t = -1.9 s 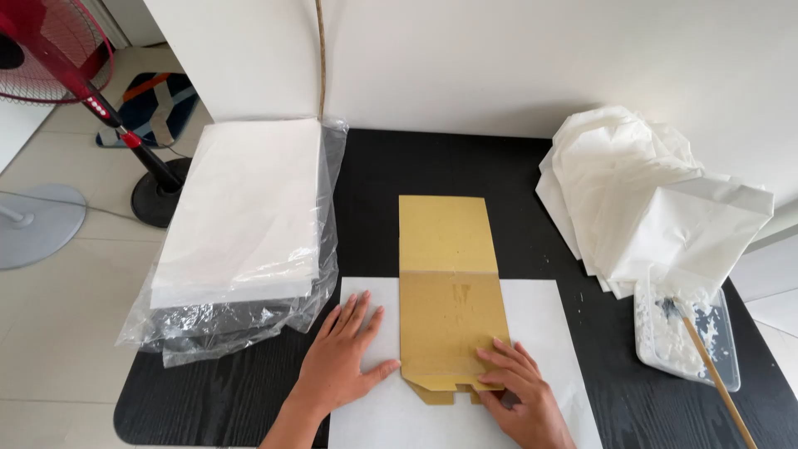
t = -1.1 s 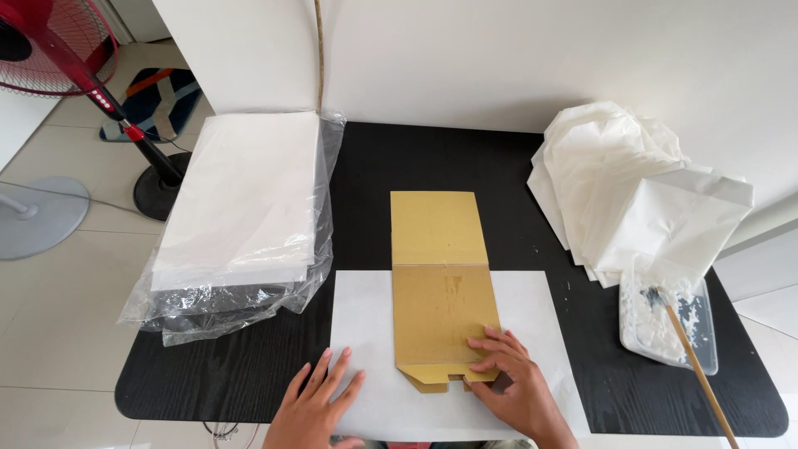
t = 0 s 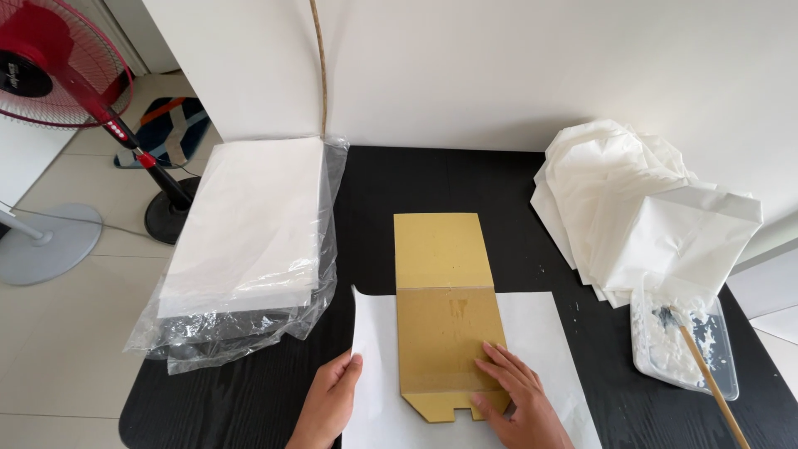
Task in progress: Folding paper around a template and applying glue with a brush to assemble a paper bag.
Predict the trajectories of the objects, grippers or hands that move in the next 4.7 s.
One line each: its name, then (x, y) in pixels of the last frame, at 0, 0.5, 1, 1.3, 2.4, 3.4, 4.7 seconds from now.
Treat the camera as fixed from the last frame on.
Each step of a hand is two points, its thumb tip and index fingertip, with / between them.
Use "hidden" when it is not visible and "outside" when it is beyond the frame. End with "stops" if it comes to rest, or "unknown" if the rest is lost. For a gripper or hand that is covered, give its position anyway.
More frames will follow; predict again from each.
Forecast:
yellow cardboard template: (448, 311) (448, 308) (448, 309) (448, 310) (446, 311) (448, 313) (450, 291)
left hand: (359, 356)/(339, 383) (349, 353)/(331, 379) (349, 353)/(335, 382) (349, 353)/(331, 381) (368, 343)/(347, 372) (402, 347)/(388, 314) (429, 443)/(425, 319)
right hand: (474, 397)/(476, 360) (454, 410)/(470, 350) (474, 416)/(470, 387) (471, 421)/(466, 390) (471, 422)/(466, 393) (469, 419)/(467, 400) (475, 419)/(469, 404)

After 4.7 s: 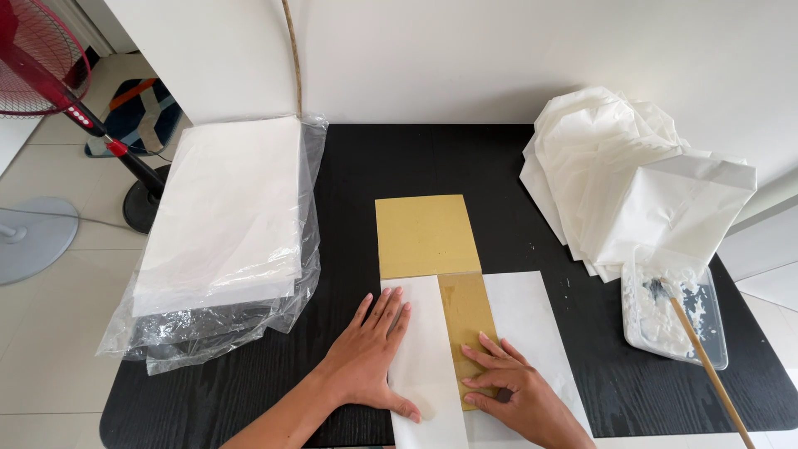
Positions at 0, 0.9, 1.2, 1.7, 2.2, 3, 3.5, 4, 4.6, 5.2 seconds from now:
white paper sheet: (461, 362) (464, 350) (458, 330) (455, 328) (461, 332) (434, 329) (450, 325) (433, 324) (430, 326) (448, 333)
yellow cardboard template: (436, 272) (436, 261) (432, 243) (428, 242) (427, 230) stops
left hand: (420, 424)/(409, 304) (422, 371)/(415, 309) (410, 364)/(410, 292) (397, 392)/(411, 294) (393, 425)/(415, 289) (438, 306)/(434, 267) (430, 290)/(433, 262) (435, 292)/(432, 250) (438, 295)/(442, 259) (458, 300)/(454, 260)
right hand: (464, 399)/(458, 385) (457, 382)/(460, 377) (447, 359)/(449, 349) (447, 360)/(448, 336) (500, 397)/(567, 389) (516, 363)/(488, 350) (544, 286)/(524, 275) (463, 278)/(474, 257) (475, 353)/(491, 314) (603, 382)/(522, 337)

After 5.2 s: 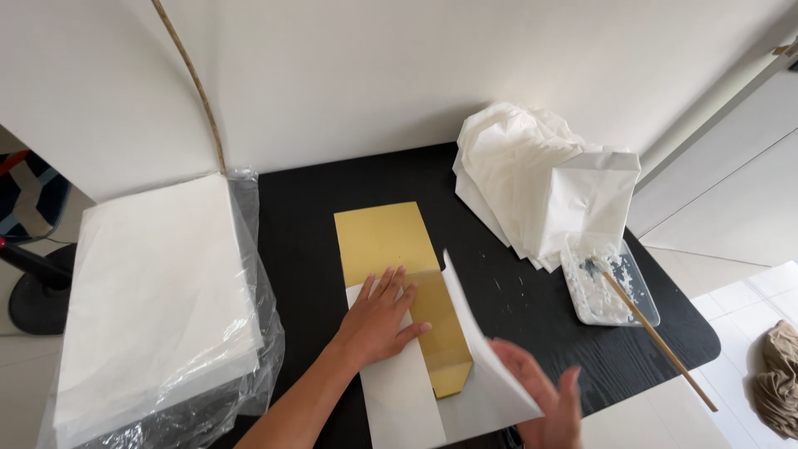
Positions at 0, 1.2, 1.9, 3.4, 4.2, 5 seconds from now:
white paper sheet: (426, 359) (446, 352) (447, 353) (422, 367) stops
left hand: (429, 324)/(415, 285) (479, 349)/(438, 283) (470, 338)/(438, 281) (421, 384)/(398, 302) (421, 359)/(414, 310) (419, 344)/(412, 307)
right hand: (574, 366)/(494, 343) (499, 303)/(505, 320) (498, 307)/(511, 325) (429, 324)/(431, 301) (415, 329)/(421, 292) (459, 413)/(473, 356)

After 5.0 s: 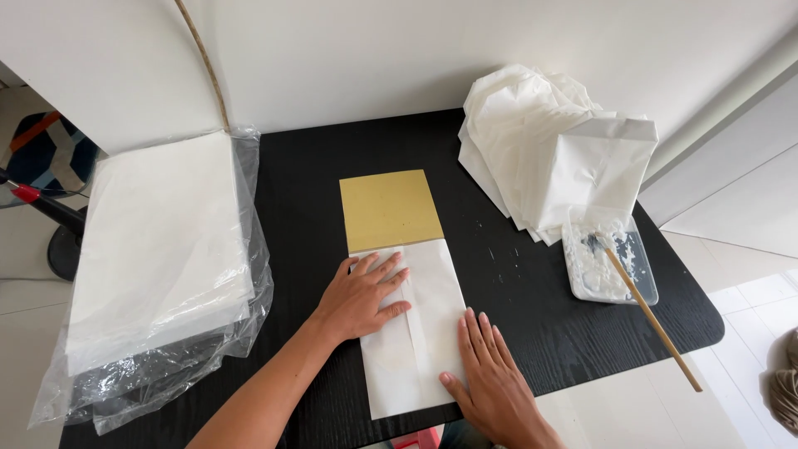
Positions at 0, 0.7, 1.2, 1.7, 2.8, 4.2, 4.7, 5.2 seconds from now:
white paper sheet: (409, 327) (408, 319) (404, 322) (406, 323) (431, 320) (449, 284) (446, 300) (446, 307)
wooden glue brush: (648, 313) (648, 313) (648, 313) (648, 313) (648, 313) (662, 286) (600, 312) (573, 305)
left hand: (408, 305)/(406, 270) (447, 293)/(407, 289) (442, 292)/(451, 253) (440, 301)/(445, 244) (461, 215)/(446, 188) (456, 244)/(451, 244) (461, 244)/(451, 242) (463, 244)/(453, 240)
right hand: (442, 373)/(461, 320) (478, 430)/(471, 394) (459, 393)/(456, 353) (437, 426)/(449, 373) (525, 379)/(537, 367) (720, 318)/(693, 310) (660, 348)/(642, 335) (620, 334)/(601, 323)

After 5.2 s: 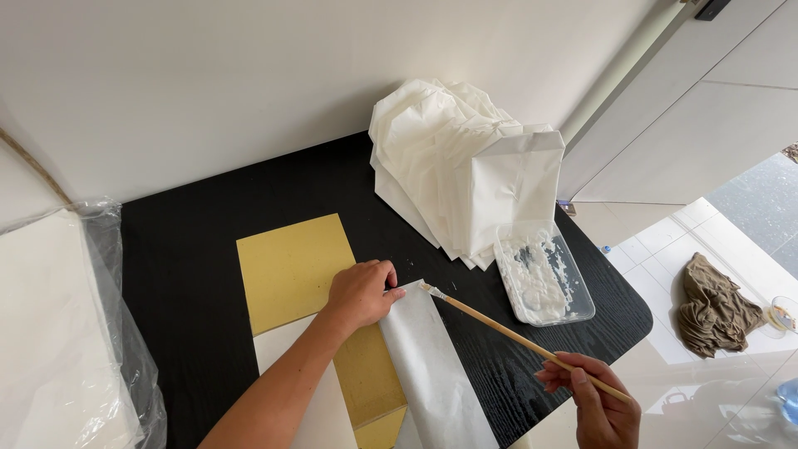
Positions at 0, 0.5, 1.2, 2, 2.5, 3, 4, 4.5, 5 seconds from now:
wooden glue brush: (526, 343) (533, 343) (525, 351) (516, 354) (540, 374) (546, 389) (568, 429) (568, 434) (580, 444)
right hand: (577, 367)/(557, 355) (581, 367)/(561, 354) (564, 373)/(545, 363) (551, 374)/(534, 364) (581, 392)/(562, 390) (585, 407)/(564, 404) outside/(606, 448) outside outside

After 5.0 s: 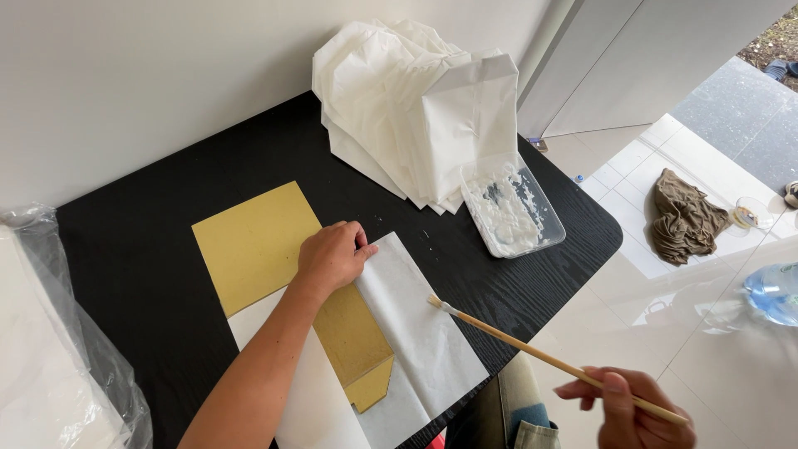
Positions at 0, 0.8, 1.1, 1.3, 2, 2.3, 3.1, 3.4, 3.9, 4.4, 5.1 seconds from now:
white paper sheet: (384, 334) (382, 337) (381, 323) (383, 314) (383, 296) (386, 302) (380, 311) (382, 329) stops
wooden glue brush: (559, 362) (638, 335) (594, 257) (571, 247) (609, 256) (595, 245) (599, 272) (590, 344) (563, 357) (575, 361) (563, 371)
left hand: (374, 247)/(360, 252) (383, 248)/(360, 256) (372, 249)/(361, 248) (371, 249)/(364, 255) (367, 250)/(362, 256) (367, 249)/(361, 257) (368, 247)/(362, 254) (376, 250)/(364, 251) (384, 268)/(362, 250) stops
right hand: (614, 366)/(587, 369) (691, 370)/(673, 353) (634, 285)/(617, 271) (610, 272)/(593, 261) (675, 281)/(645, 279) (645, 267)/(618, 261) (661, 310)/(630, 296) (680, 376)/(648, 366) (640, 372)/(608, 370) (646, 373)/(617, 372) (611, 378)/(586, 380)

